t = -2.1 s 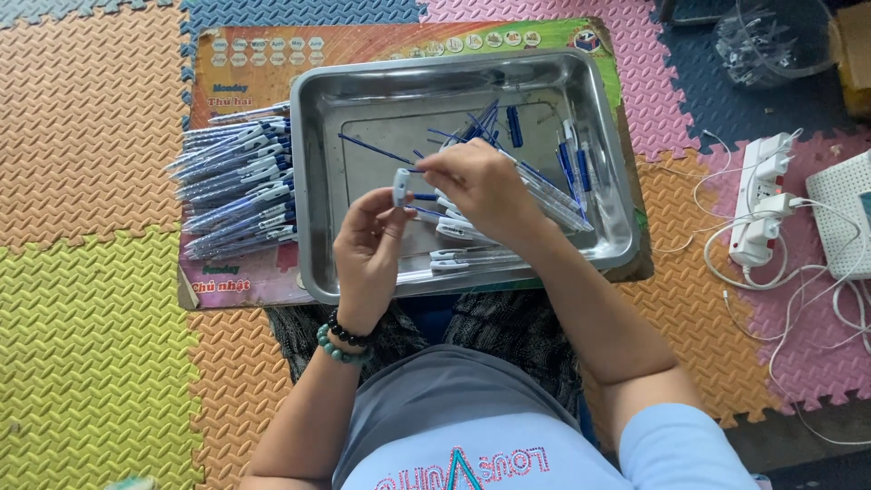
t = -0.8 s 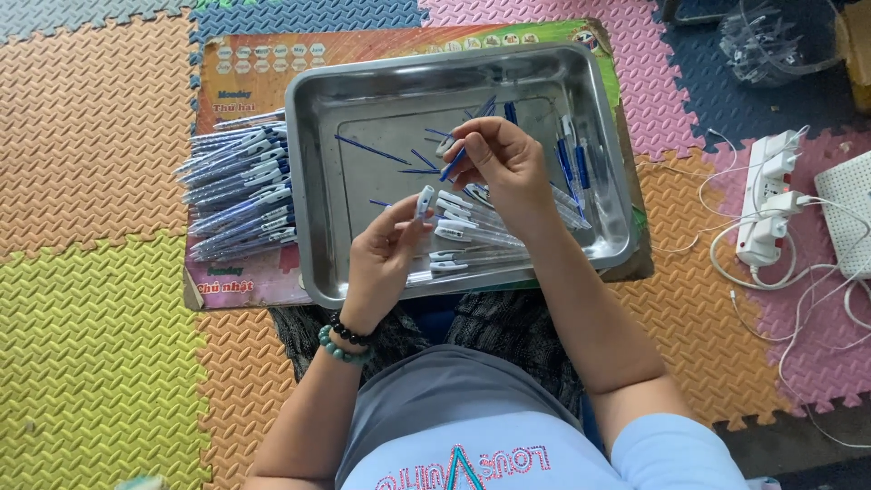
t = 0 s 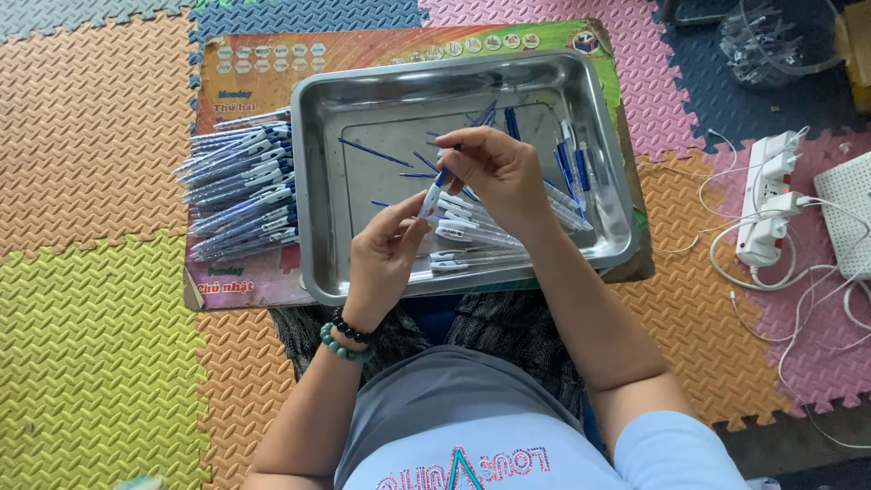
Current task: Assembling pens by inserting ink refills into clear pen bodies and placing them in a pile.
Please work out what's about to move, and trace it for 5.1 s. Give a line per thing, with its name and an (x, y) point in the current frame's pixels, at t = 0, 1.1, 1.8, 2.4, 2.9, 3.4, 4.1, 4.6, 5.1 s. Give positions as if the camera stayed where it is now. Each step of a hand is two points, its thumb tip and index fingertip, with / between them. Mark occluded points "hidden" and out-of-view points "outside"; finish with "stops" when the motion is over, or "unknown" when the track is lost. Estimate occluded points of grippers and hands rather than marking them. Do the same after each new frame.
blue pen plunger: (442, 176) (441, 171) (440, 174) (451, 175) (459, 168) stops
left hand: (427, 224)/(427, 190) (419, 223)/(422, 194) (418, 221)/(424, 191) (410, 218)/(418, 194) (414, 219)/(426, 195) (413, 220)/(422, 190) (419, 224)/(427, 191) stops
right hand: (450, 155)/(441, 140) (448, 153)/(445, 151) (450, 163)/(440, 152) (473, 166)/(459, 158) (476, 152)/(468, 151) (467, 154)/(462, 150) (468, 156)/(462, 148) (464, 158)/(467, 162) (464, 163)/(454, 164)

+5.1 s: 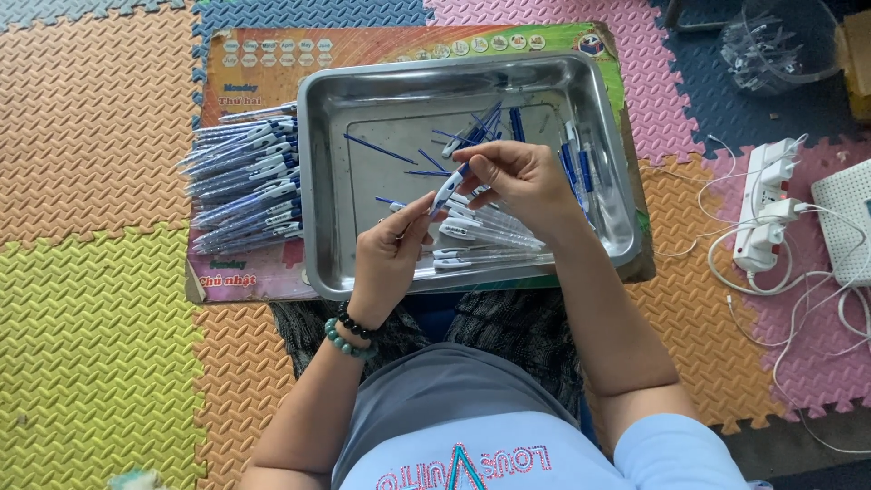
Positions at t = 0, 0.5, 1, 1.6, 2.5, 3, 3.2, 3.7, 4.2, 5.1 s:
clear pen body with white clip: (437, 204) (438, 205) (441, 208) (444, 211) (445, 211) (407, 195) (246, 152) (241, 173) hidden hidden
clear pen body with white clip: hidden hidden hidden hidden hidden (428, 215) (428, 215) (428, 215) (430, 213) (396, 196)
left hand: (424, 223)/(431, 193) (426, 223)/(434, 198) (430, 224)/(438, 201) (433, 226)/(442, 204) (434, 226)/(442, 205) (390, 215)/(398, 194) (245, 173)/(251, 152) (238, 194)/(247, 173) (420, 211)/(427, 200) (420, 202)/(402, 191)
right hand: (471, 160)/(460, 162) (464, 168)/(463, 174) (460, 168)/(472, 182) (466, 165)/(468, 186) (465, 158)/(476, 195) (494, 157)/(498, 179) (550, 147)/(546, 169) (586, 153)/(587, 151) (531, 163)/(531, 160) (464, 171)/(471, 155)

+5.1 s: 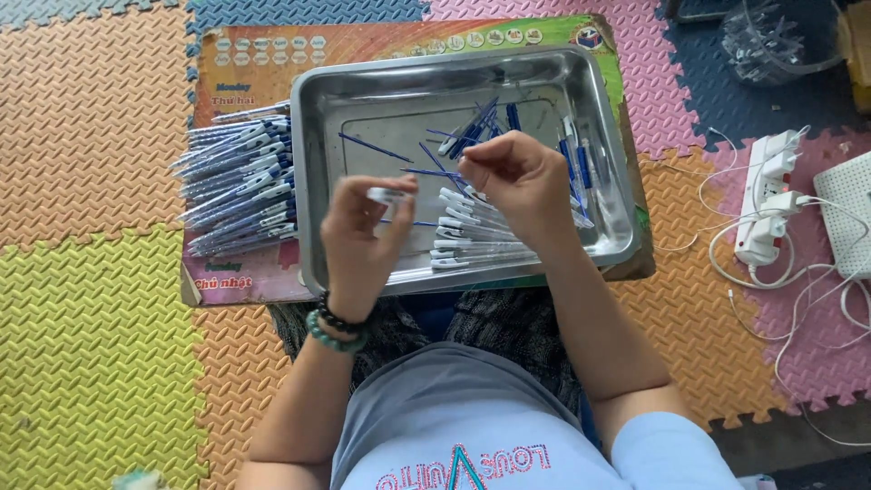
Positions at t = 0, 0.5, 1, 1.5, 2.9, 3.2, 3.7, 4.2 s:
clear pen body with white clip: (389, 196) (421, 224) (422, 214) (392, 201) (432, 210) (430, 210) (419, 204) (424, 205)
blue ink refill: (408, 223) (411, 222) (412, 222) (413, 221) (470, 132) (443, 170) hidden hidden
left hand: (416, 201)/(397, 189) (435, 222)/(430, 202) (433, 222)/(426, 200) (401, 205)/(395, 186) (436, 224)/(435, 193) (436, 223)/(435, 190) (426, 215)/(424, 185) (432, 220)/(428, 186)
right hand: (460, 168)/(467, 152) (447, 192)/(451, 177) (431, 206)/(428, 193) (420, 225)/(425, 224) (445, 179)/(492, 95) (440, 179)/(446, 149) (533, 124)/(531, 118) (534, 113)/(545, 110)

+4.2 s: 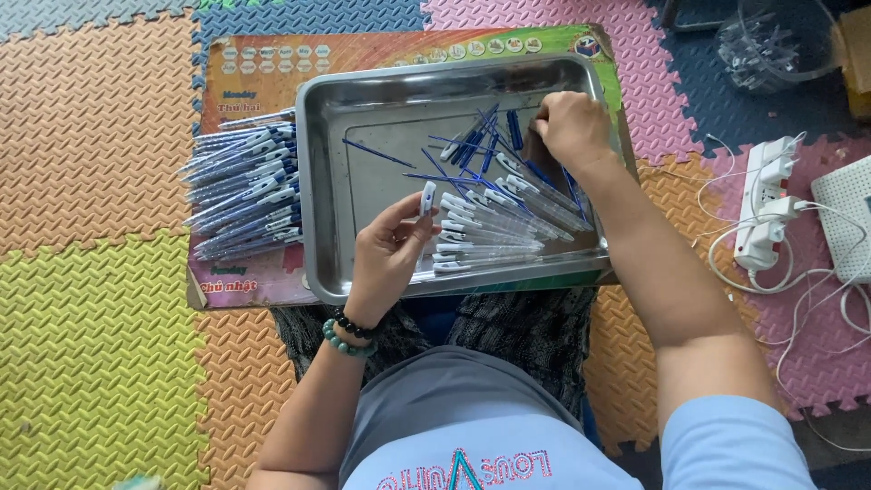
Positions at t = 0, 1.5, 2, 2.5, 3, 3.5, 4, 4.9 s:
clear pen body with white clip: (425, 210) (429, 211) (429, 211) (429, 212) (430, 212) (431, 211) (428, 207) (406, 211)
left hand: (433, 225)/(429, 192) (434, 225)/(431, 191) (434, 225)/(431, 190) (435, 225)/(432, 190) (436, 228)/(434, 193) (435, 226)/(434, 193) (432, 221)/(430, 191) (406, 209)/(386, 178)
right hand: (533, 121)/(544, 118) (442, 182)/(441, 174) (444, 181)/(444, 176) (444, 182)/(445, 174) (448, 182)/(446, 175) (449, 186)/(444, 176) (495, 139)/(492, 133) (533, 137)/(528, 134)

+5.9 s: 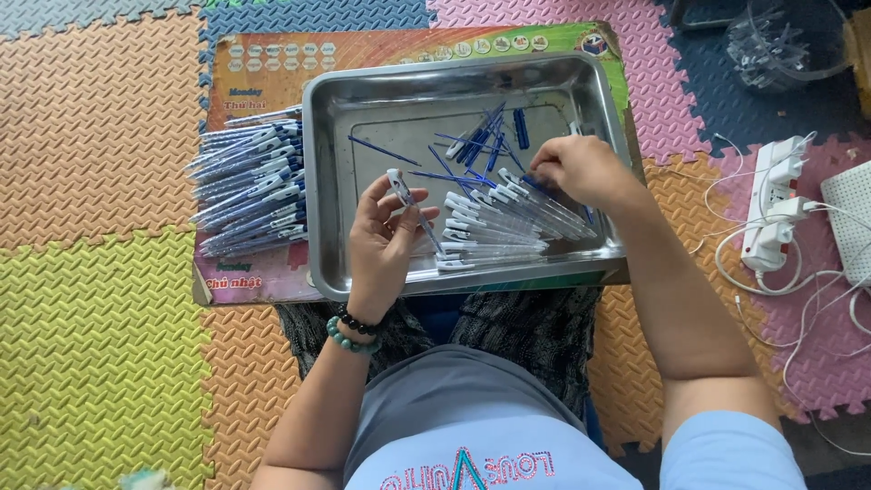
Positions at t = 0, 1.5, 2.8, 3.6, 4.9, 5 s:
clear pen body with white clip: (414, 211) (436, 208) stops
blue pen plunger: (539, 180) (463, 159) (452, 175) (455, 177) stops
left hand: (416, 212)/(397, 175) (439, 221)/(441, 186) stops
right hand: (541, 172)/(535, 174) (454, 172)/(459, 151) (461, 162)/(459, 154) (464, 164)/(466, 157) stops

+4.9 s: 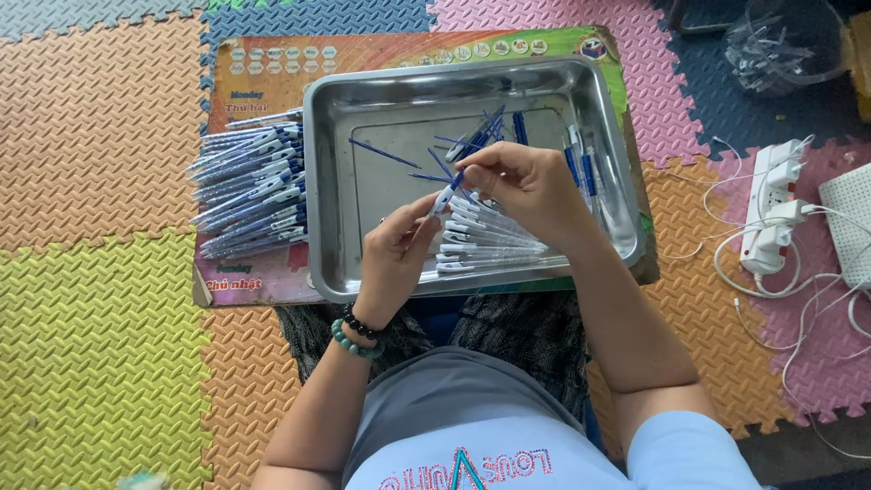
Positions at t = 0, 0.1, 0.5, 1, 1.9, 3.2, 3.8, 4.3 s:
clear pen body with white clip: hidden hidden hidden hidden hidden hidden (426, 228) (442, 206)
left hand: (436, 222)/(439, 190) (435, 220)/(438, 189) (435, 225)/(434, 183) (434, 225)/(437, 190) (436, 225)/(440, 201) (426, 235)/(429, 227) (445, 237)/(443, 218) (445, 215)/(448, 191)
right hand: (466, 170)/(461, 168) (467, 166)/(462, 161) (467, 171)/(464, 168) (467, 176)/(466, 176) (472, 173)/(467, 172) (537, 123)/(537, 120) (512, 140)/(515, 134) (483, 151)/(491, 153)

